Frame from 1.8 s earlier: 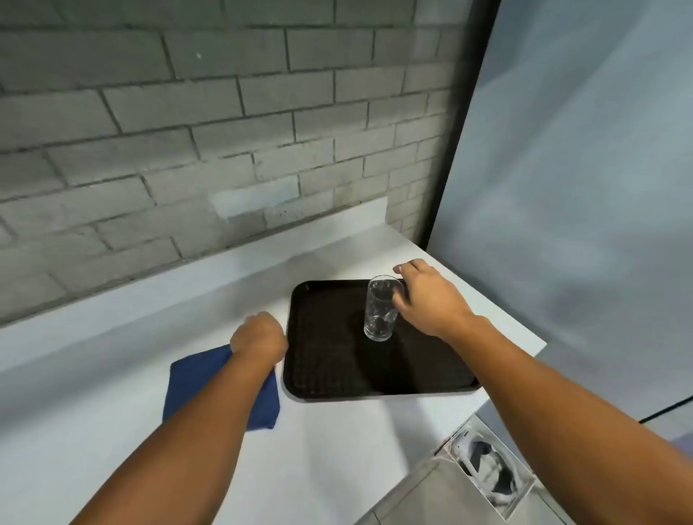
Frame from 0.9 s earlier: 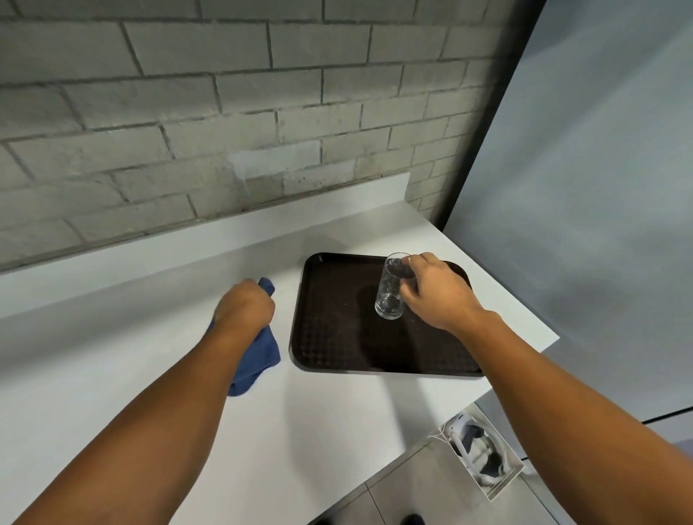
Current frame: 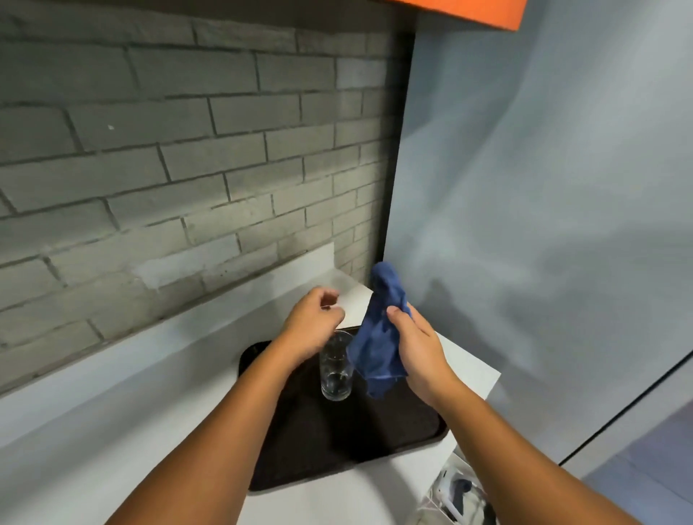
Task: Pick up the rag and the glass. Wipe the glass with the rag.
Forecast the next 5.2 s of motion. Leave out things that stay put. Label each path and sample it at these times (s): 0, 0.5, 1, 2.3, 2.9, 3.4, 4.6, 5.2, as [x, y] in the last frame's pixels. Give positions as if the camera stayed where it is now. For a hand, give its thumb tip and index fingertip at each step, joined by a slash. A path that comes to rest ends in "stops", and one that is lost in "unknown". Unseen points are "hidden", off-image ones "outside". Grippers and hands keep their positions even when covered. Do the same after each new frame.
blue rag: [381, 333] [397, 335] [373, 333] [388, 318] [389, 309] [381, 318] [363, 308] [376, 303]
clear drinking glass: [337, 366] [340, 362] [351, 327] [361, 303] [359, 300] [351, 302] [339, 308] [346, 301]
left hand: [343, 311]/[340, 302] [358, 371]/[328, 343] [361, 302]/[360, 306] [366, 260]/[366, 280] [362, 255]/[376, 278] [361, 262]/[362, 286] [348, 263]/[360, 279] [360, 264]/[364, 288]
right hand: [390, 313]/[376, 304] [406, 313]/[393, 309] [374, 322]/[376, 280] [381, 291]/[384, 257] [384, 286]/[382, 251] [374, 283]/[366, 257] [361, 286]/[358, 253] [365, 277]/[362, 250]

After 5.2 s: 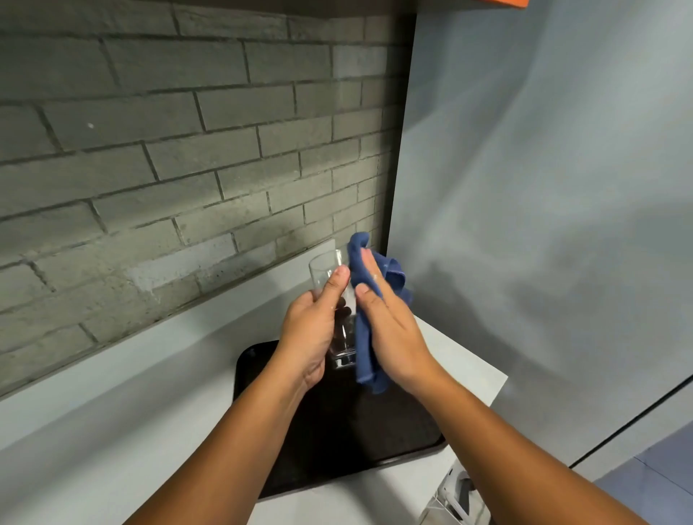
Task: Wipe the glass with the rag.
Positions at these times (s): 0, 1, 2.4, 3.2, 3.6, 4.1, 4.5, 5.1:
blue rag: [367, 314] [367, 320] [363, 319] [373, 313] [384, 316] [371, 305] [376, 334] [375, 328]
clear drinking glass: [337, 310] [340, 308] [335, 300] [351, 289] [355, 293] [343, 301] stops
left hand: [353, 269]/[359, 293] [341, 262]/[364, 283] [343, 257]/[351, 289] [370, 254]/[366, 281] [373, 255]/[363, 284] [354, 262]/[359, 289] [358, 268]/[357, 289] [355, 274]/[363, 297]
right hand: [358, 284]/[355, 253] [368, 290]/[367, 253] [364, 281]/[359, 252] [382, 274]/[381, 243] [385, 273]/[379, 243] [375, 281]/[369, 250] [375, 285]/[367, 261] [379, 285]/[366, 267]

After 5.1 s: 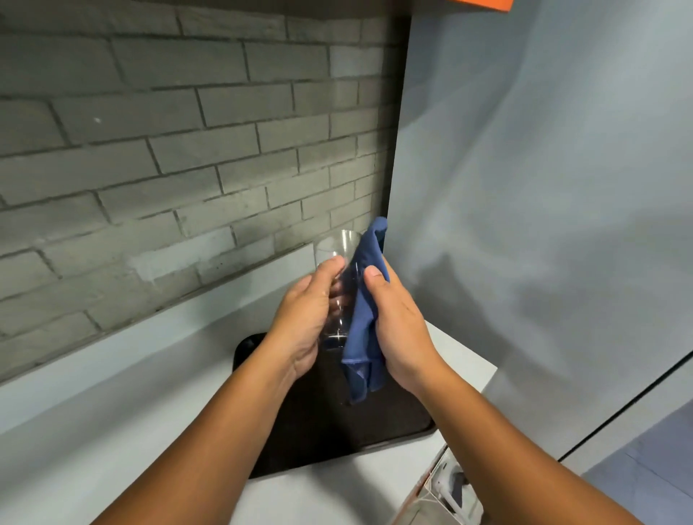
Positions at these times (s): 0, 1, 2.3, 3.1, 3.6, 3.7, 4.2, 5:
blue rag: [364, 312] [335, 312] [341, 299] [341, 301] [346, 322] [337, 309] [344, 326] [342, 316]
clear drinking glass: [338, 290] [327, 322] [328, 304] [321, 297] [326, 287] [319, 297] [319, 288] [316, 292]
left hand: [346, 261]/[353, 283] [325, 273]/[348, 288] [322, 274]/[349, 283] [320, 261]/[346, 279] [325, 258]/[338, 282] [317, 260]/[339, 280] [332, 257]/[341, 277] [310, 255]/[324, 276]
right hand: [368, 271]/[356, 255] [335, 302]/[322, 266] [330, 292]/[327, 254] [340, 285]/[343, 251] [343, 281]/[341, 256] [341, 284]/[341, 253] [348, 285]/[338, 264] [346, 276]/[337, 255]

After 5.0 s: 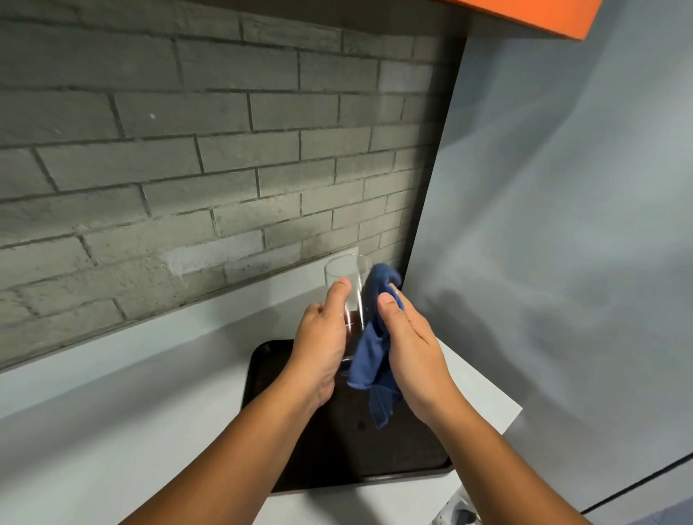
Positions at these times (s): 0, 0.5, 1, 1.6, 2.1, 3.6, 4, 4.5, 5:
blue rag: [375, 341] [374, 330] [371, 321] [380, 332] [375, 328] [370, 336] [364, 340] [367, 338] [353, 324]
clear drinking glass: [349, 311] [348, 312] [346, 310] [352, 319] [348, 316] [344, 329] [341, 325] [340, 331] [328, 333]
left hand: [348, 273]/[357, 294] [338, 278]/[356, 301] [340, 275]/[359, 301] [381, 291]/[367, 311] [375, 287]/[360, 310] [363, 285]/[369, 306] [358, 283]/[373, 310] [363, 278]/[360, 302] [348, 284]/[359, 308]
right hand: [383, 299]/[375, 276] [377, 300]/[376, 269] [374, 299]/[376, 269] [382, 301]/[377, 279] [382, 302]/[373, 278] [372, 306]/[377, 270] [367, 309]/[372, 270] [368, 310]/[376, 270] [357, 314]/[357, 272]

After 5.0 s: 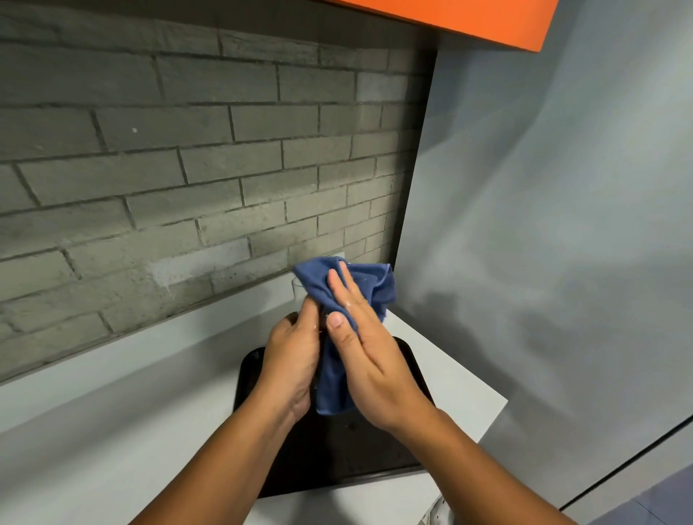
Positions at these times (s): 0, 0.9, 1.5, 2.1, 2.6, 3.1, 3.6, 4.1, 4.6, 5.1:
blue rag: [337, 323] [324, 340] [328, 351] [357, 342] [365, 349] [357, 342] [356, 344] [359, 347] [336, 396] [345, 351]
clear drinking glass: [314, 333] [314, 335] [312, 341] [331, 338] [338, 332] [332, 322] [327, 327] [328, 332] [312, 299] [313, 332]
left hand: [330, 285]/[343, 308] [298, 298]/[340, 317] [326, 283]/[344, 323] [326, 278]/[352, 312] [352, 287]/[343, 307] [349, 275]/[333, 295] [355, 284]/[341, 308] [333, 284]/[343, 310] [330, 282]/[315, 266] [320, 290]/[332, 308]
right hand: [340, 313]/[339, 274] [335, 347]/[317, 313] [337, 358]/[318, 328] [355, 324]/[344, 291] [371, 310]/[363, 285] [365, 299]/[357, 277] [361, 303]/[350, 283] [366, 291]/[348, 282] [357, 312]/[327, 319] [346, 310]/[333, 285]

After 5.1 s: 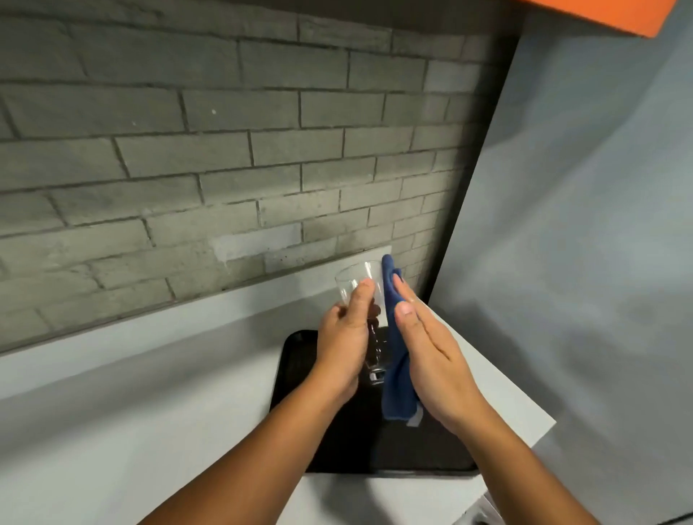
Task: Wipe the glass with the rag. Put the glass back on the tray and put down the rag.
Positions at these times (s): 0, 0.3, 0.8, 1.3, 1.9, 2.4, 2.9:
blue rag: [398, 344] [413, 368] [433, 347] [447, 336] [387, 326] [291, 373] [233, 398]
clear drinking glass: [368, 322] [385, 327] [366, 357] stops
left hand: [378, 280]/[385, 300] [384, 290]/[390, 317] [377, 348]/[355, 345] [384, 370]/[357, 353] [339, 322]/[373, 339] [288, 347]/[312, 341] [230, 383]/[232, 388]
right hand: [404, 303]/[391, 277] [425, 300]/[403, 292] [442, 306]/[434, 301] [477, 291]/[448, 290] [390, 292]/[377, 290] [292, 338]/[286, 345] [297, 357]/[299, 348]

